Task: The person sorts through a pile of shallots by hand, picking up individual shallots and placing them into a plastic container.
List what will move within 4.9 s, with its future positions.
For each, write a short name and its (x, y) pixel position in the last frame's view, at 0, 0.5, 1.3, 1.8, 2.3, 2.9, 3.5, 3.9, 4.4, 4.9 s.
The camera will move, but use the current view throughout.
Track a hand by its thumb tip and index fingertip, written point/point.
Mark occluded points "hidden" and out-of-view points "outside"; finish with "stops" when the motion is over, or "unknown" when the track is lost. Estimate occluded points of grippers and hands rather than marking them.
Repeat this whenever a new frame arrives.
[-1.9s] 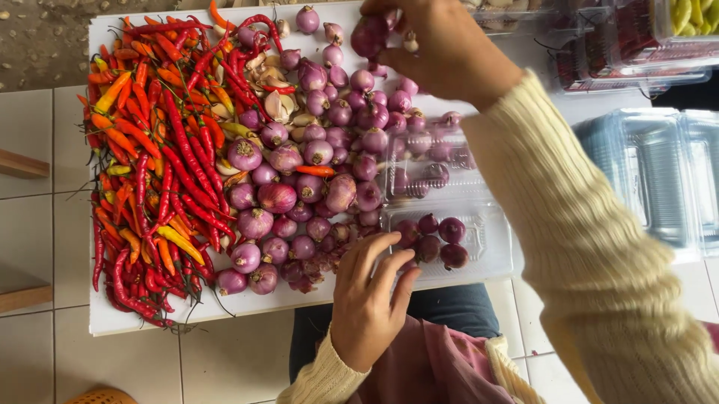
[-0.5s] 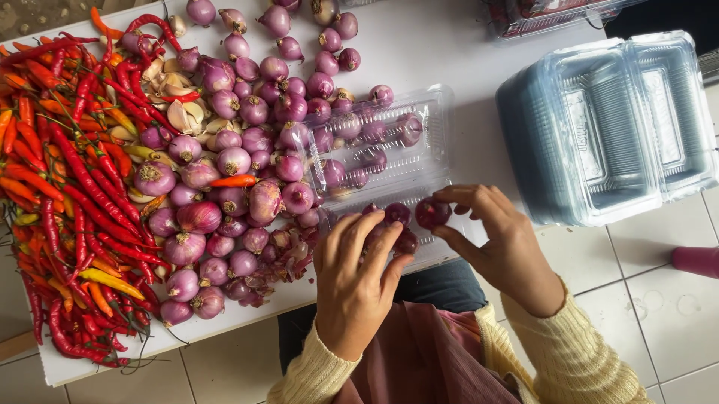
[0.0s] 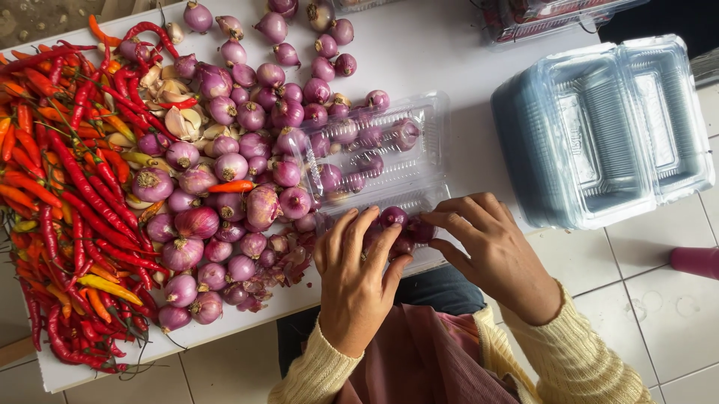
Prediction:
plump purple shallot: (283, 4) (283, 4) outside outside (408, 242) (441, 202) (431, 207) (426, 203) stops
left hand: (407, 252)/(397, 229) (373, 262)/(357, 271) (320, 270)/(319, 266) (332, 272)/(331, 268) (405, 268)/(382, 232) (438, 253)/(429, 221) (441, 253)/(443, 242) (396, 253)/(386, 254) (330, 261)/(337, 255) (319, 273)/(326, 265)
right hand: (429, 241)/(422, 215) (325, 35)/(348, 53) outside (281, 14)/outside (434, 244)/(399, 220) (446, 217)/(448, 186) (440, 214)/(425, 195) (428, 215)/(425, 202) (369, 50)/(355, 46) outside/(328, 0)

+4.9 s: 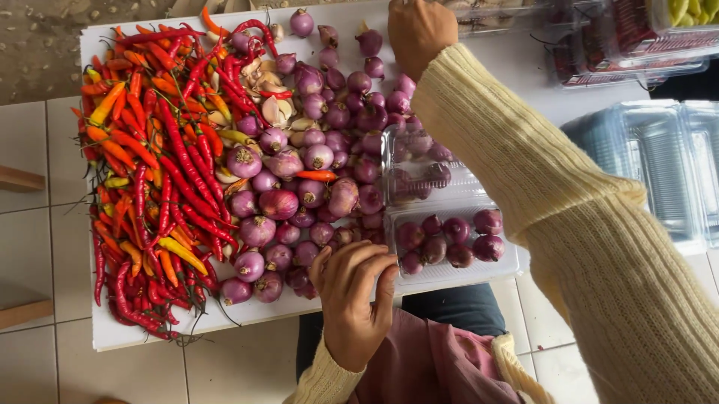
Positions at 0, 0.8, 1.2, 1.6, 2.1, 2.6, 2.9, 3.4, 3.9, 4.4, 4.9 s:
brownish shallot: hidden hidden (464, 125) (507, 225) (503, 223) (476, 219) (463, 221) (463, 217) (445, 226) stops
small light purple shallot: (433, 224) (433, 224) (433, 224) hidden hidden hidden hidden hidden (431, 247) (448, 261) (442, 278)
left hand: (390, 266)/(395, 261) (389, 265)/(393, 260) (411, 256)/(414, 252) (455, 242)/(456, 225) (459, 242)/(465, 217) (430, 232)/(438, 209) (455, 244)/(438, 230) (444, 247)/(436, 229) (432, 255)/(429, 241) (450, 270)/(450, 249) (443, 286)/(441, 272)
right hand: (414, 22)/(407, 28) (401, 21)/(396, 37) (458, 141)/(467, 108) (525, 244)/(503, 201) (524, 239)/(506, 204) (480, 237)/(476, 203) (467, 237)/(468, 206) (467, 233)/(470, 201) (452, 236)/(443, 212) (460, 227)/(456, 215) (442, 266)/(438, 243)

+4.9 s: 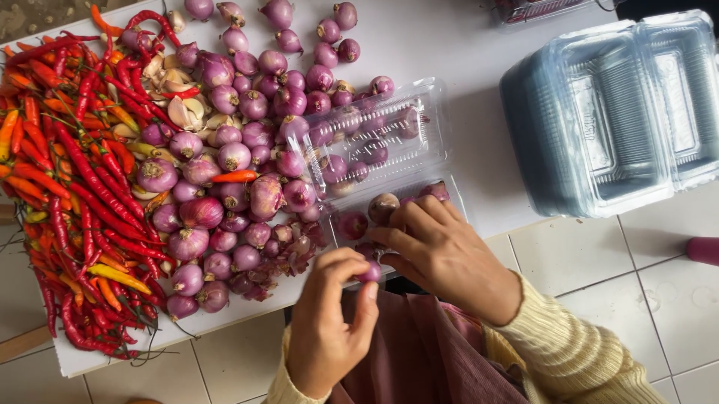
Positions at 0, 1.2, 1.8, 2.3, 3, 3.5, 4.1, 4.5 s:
dark purple shallot: (437, 224) (437, 224) (437, 224) (437, 224) (437, 224) (444, 226) (444, 225) (458, 103)
plump purple shallot: (435, 193) (435, 193) (435, 193) (435, 193) (435, 193) (436, 199) (438, 197) (447, 66)
brownish shallot: (384, 208) (384, 208) (384, 208) (384, 208) (384, 208) (384, 210) (383, 210) (366, 87)
small light purple shallot: (368, 272) (407, 224) (398, 229) (398, 229) (398, 229) (398, 231) (399, 231) (392, 110)
clear plastic clamshell container: (380, 189) (380, 189) (380, 189) (380, 189) (380, 189) (404, 225) (397, 226) (389, 103)
left hand: (368, 281)/(366, 266) (407, 233)/(407, 219) (381, 225)/(385, 202) (328, 237)/(330, 216) (312, 243)/(311, 223) (332, 254)/(316, 225) (340, 269)/(334, 256) (307, 159)/(303, 152)
right hand: (381, 254)/(374, 230) (419, 231)/(410, 205) (411, 229)/(405, 220) (459, 199)/(458, 171) (458, 181)/(475, 131) (493, 210)/(466, 198) (481, 235)/(478, 199) (509, 126)/(500, 110)

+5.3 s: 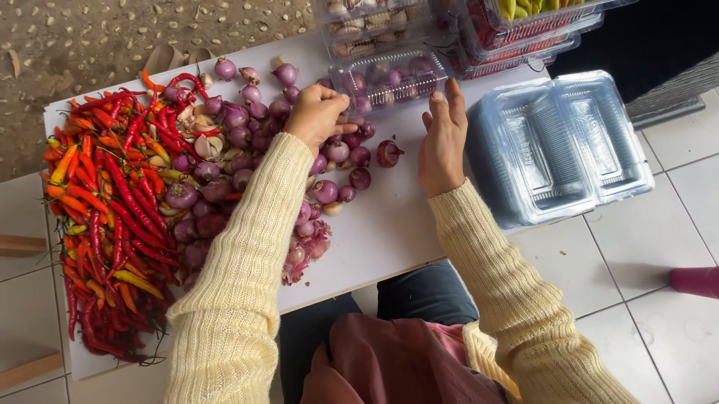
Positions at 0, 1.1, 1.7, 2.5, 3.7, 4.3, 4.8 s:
left hand: (346, 93)/(344, 97) (345, 119)/(326, 56) (343, 120)/(321, 82) (350, 125)/(323, 77) (328, 102)/(309, 67) (272, 147)/(251, 91) (367, 305)/(368, 287)
right hand: (434, 94)/(450, 78) (430, 101)/(447, 91) (429, 100)/(446, 90) (426, 104)/(448, 90) (531, 219)/(538, 202) (535, 215)/(538, 193) (542, 207)/(547, 177)

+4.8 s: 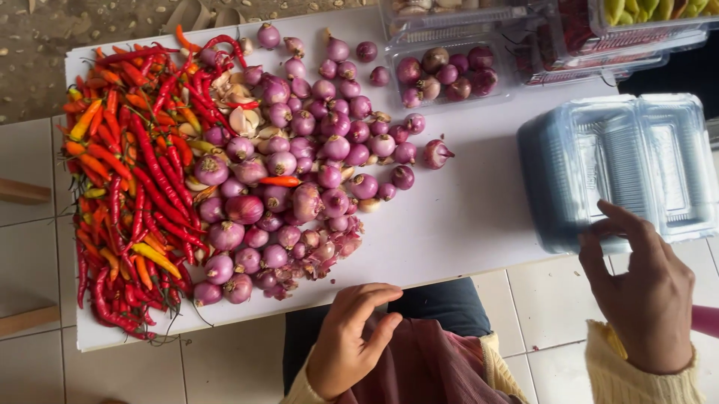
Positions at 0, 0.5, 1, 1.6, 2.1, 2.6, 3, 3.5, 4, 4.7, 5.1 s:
clear plastic clamshell container: (638, 168) (638, 168) (638, 168) (641, 166) (645, 169) (688, 213) (425, 207) (404, 193) (400, 202) stops
large pinkish shallot: (306, 202) (306, 202) (306, 202) (306, 202) (306, 202) (306, 202) (306, 202) (306, 202) (306, 202) (306, 202) (323, 203)
left hand: (396, 315)/(400, 295) (416, 282)/(424, 270) (413, 275)/(421, 263) (416, 274)/(424, 262) (416, 276)/(422, 264) (406, 270)/(420, 260) (342, 276)/(367, 241) (368, 267)/(355, 240) (363, 265)/(351, 238) stops
right hand: (594, 235)/(608, 205) (591, 242)/(602, 204) (592, 241)/(601, 200) (612, 232)/(618, 197) (642, 241)/(650, 200) (716, 356)/outside (481, 275)/(469, 271) (464, 257)/(448, 254) (494, 209)/(486, 195) (304, 226)/(298, 176) (318, 230)/(309, 179)

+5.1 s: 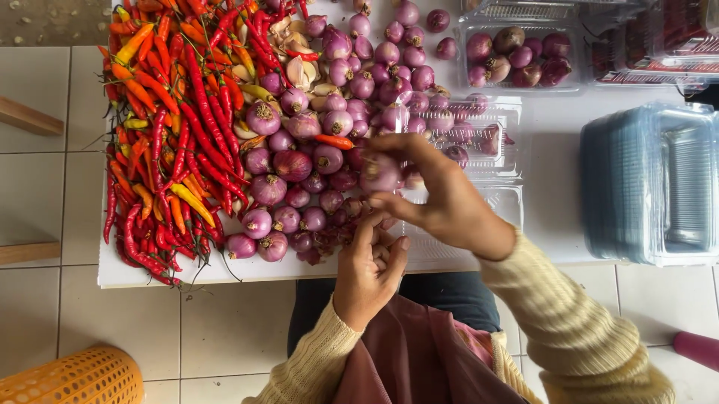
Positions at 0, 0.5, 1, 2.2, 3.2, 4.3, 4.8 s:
large pinkish shallot: (380, 173) (445, 223) (432, 242) (414, 235) (418, 238) (425, 237) (425, 237)
round purple shallot: (386, 173) (386, 173) (386, 173) (386, 173) (386, 173) (387, 172) (406, 186)
left hand: (404, 240)/(393, 217) (396, 245)/(380, 213) (431, 261)/(413, 227) (330, 210)/(325, 193) (397, 225)/(387, 202) (397, 184)/(378, 160) (411, 202)/(403, 169)
right hand: (375, 200)/(374, 144) (478, 212)/(428, 209) (452, 220)/(446, 244) (422, 251)/(412, 216) (438, 250)/(423, 219) (454, 247)/(434, 219) (464, 236)/(454, 207)

